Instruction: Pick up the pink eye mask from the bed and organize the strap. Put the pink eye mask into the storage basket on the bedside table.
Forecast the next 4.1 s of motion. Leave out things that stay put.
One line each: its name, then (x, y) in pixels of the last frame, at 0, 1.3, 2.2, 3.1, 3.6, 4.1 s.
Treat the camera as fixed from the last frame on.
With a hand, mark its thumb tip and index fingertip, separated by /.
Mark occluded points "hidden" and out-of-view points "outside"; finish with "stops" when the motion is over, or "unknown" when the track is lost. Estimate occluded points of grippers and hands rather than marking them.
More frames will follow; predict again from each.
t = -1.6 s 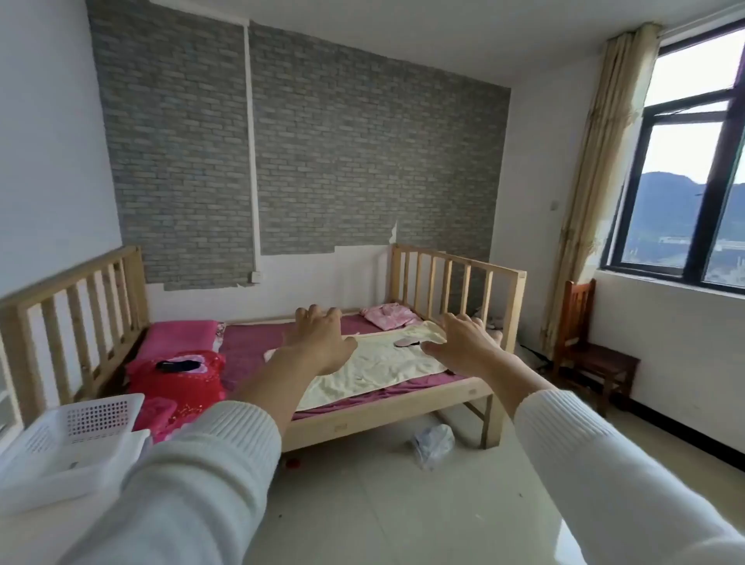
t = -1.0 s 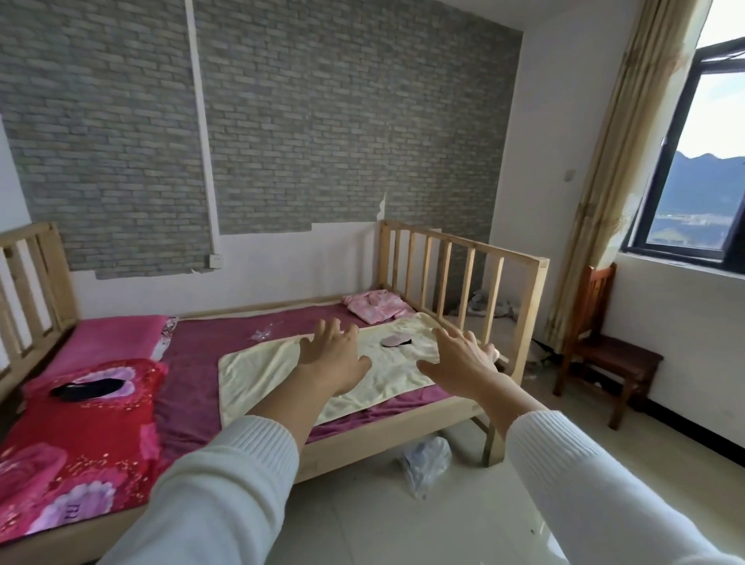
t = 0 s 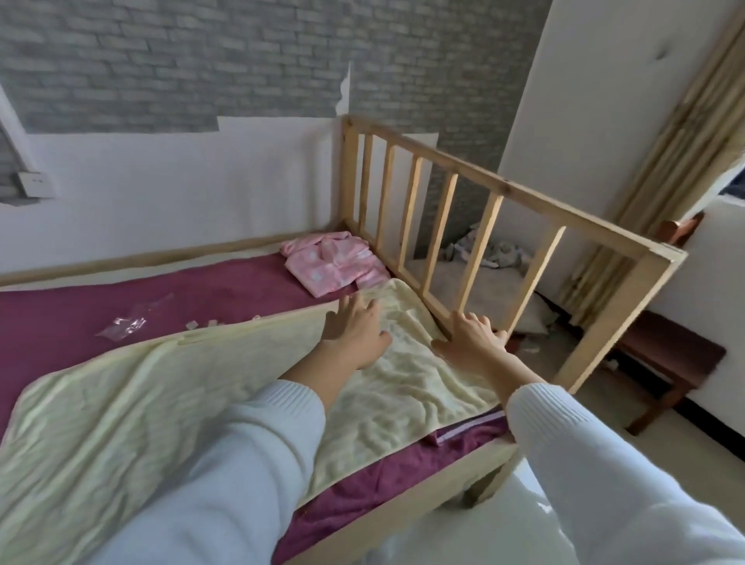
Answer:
pink eye mask: hidden (354, 334) (318, 258) (116, 411) outside hidden
left hand: (386, 329)/(374, 307) (339, 337)/(340, 331) (315, 243)/(311, 234) (93, 406)/(87, 434) unknown
right hand: (431, 339)/(451, 320) (362, 332)/(357, 323) (336, 255)/(333, 255) (217, 410)/(196, 420) outside unknown

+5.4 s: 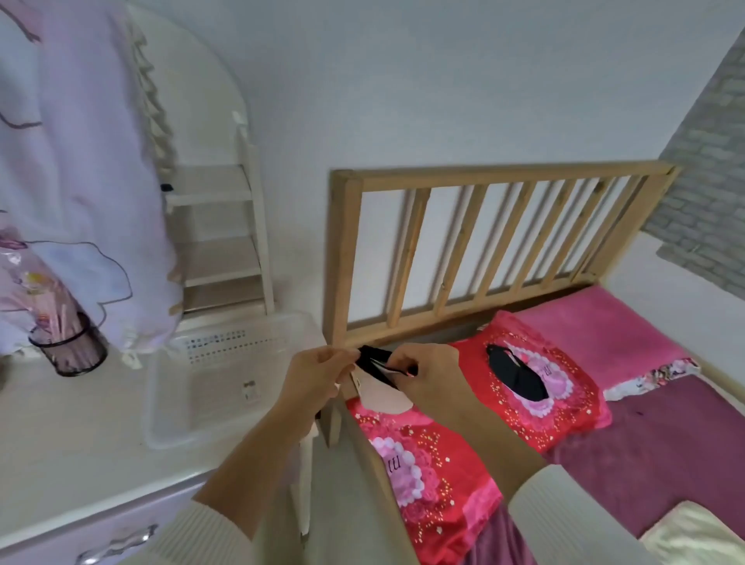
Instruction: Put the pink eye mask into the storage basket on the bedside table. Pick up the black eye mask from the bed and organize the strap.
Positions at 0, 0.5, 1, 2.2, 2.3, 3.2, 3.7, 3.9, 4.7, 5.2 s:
pink eye mask: (380, 386) (272, 336) (219, 398) hidden hidden hidden hidden hidden hidden hidden
black and lilac eye mask: (517, 373) (517, 373) (517, 373) (517, 373) (517, 373) (563, 384) (687, 373) (699, 380) outside outside
left hand: (357, 353)/(360, 364) (250, 323)/(252, 330) (203, 384)/(206, 380) (541, 410)/(540, 405) (531, 396)/(530, 385) (521, 374)/(526, 373) (602, 356)/(600, 362) (673, 376)/(685, 361) outside outside
right hand: (391, 370)/(390, 374) (283, 326)/(287, 319) (246, 374)/(238, 379) (607, 449)/(604, 452) (589, 442)/(582, 442) (586, 394)/(585, 400) (719, 387)/(709, 360) (741, 390)/(727, 366) outside outside

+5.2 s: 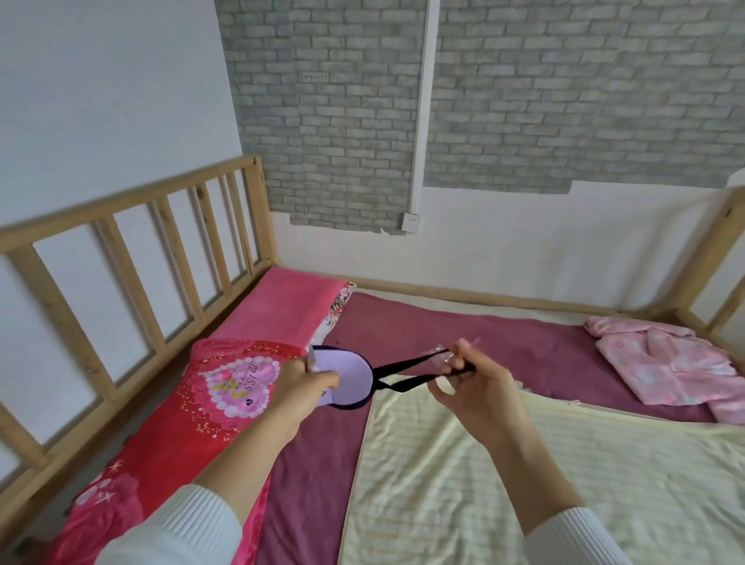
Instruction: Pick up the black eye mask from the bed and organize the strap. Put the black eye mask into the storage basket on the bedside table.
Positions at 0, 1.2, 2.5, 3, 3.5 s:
black and lilac eye mask: (342, 377) (318, 404) outside outside outside
left hand: (335, 381)/(315, 379) (314, 416)/(307, 412) outside outside outside
right hand: (452, 346)/(452, 357) (348, 407)/(350, 403) outside outside outside

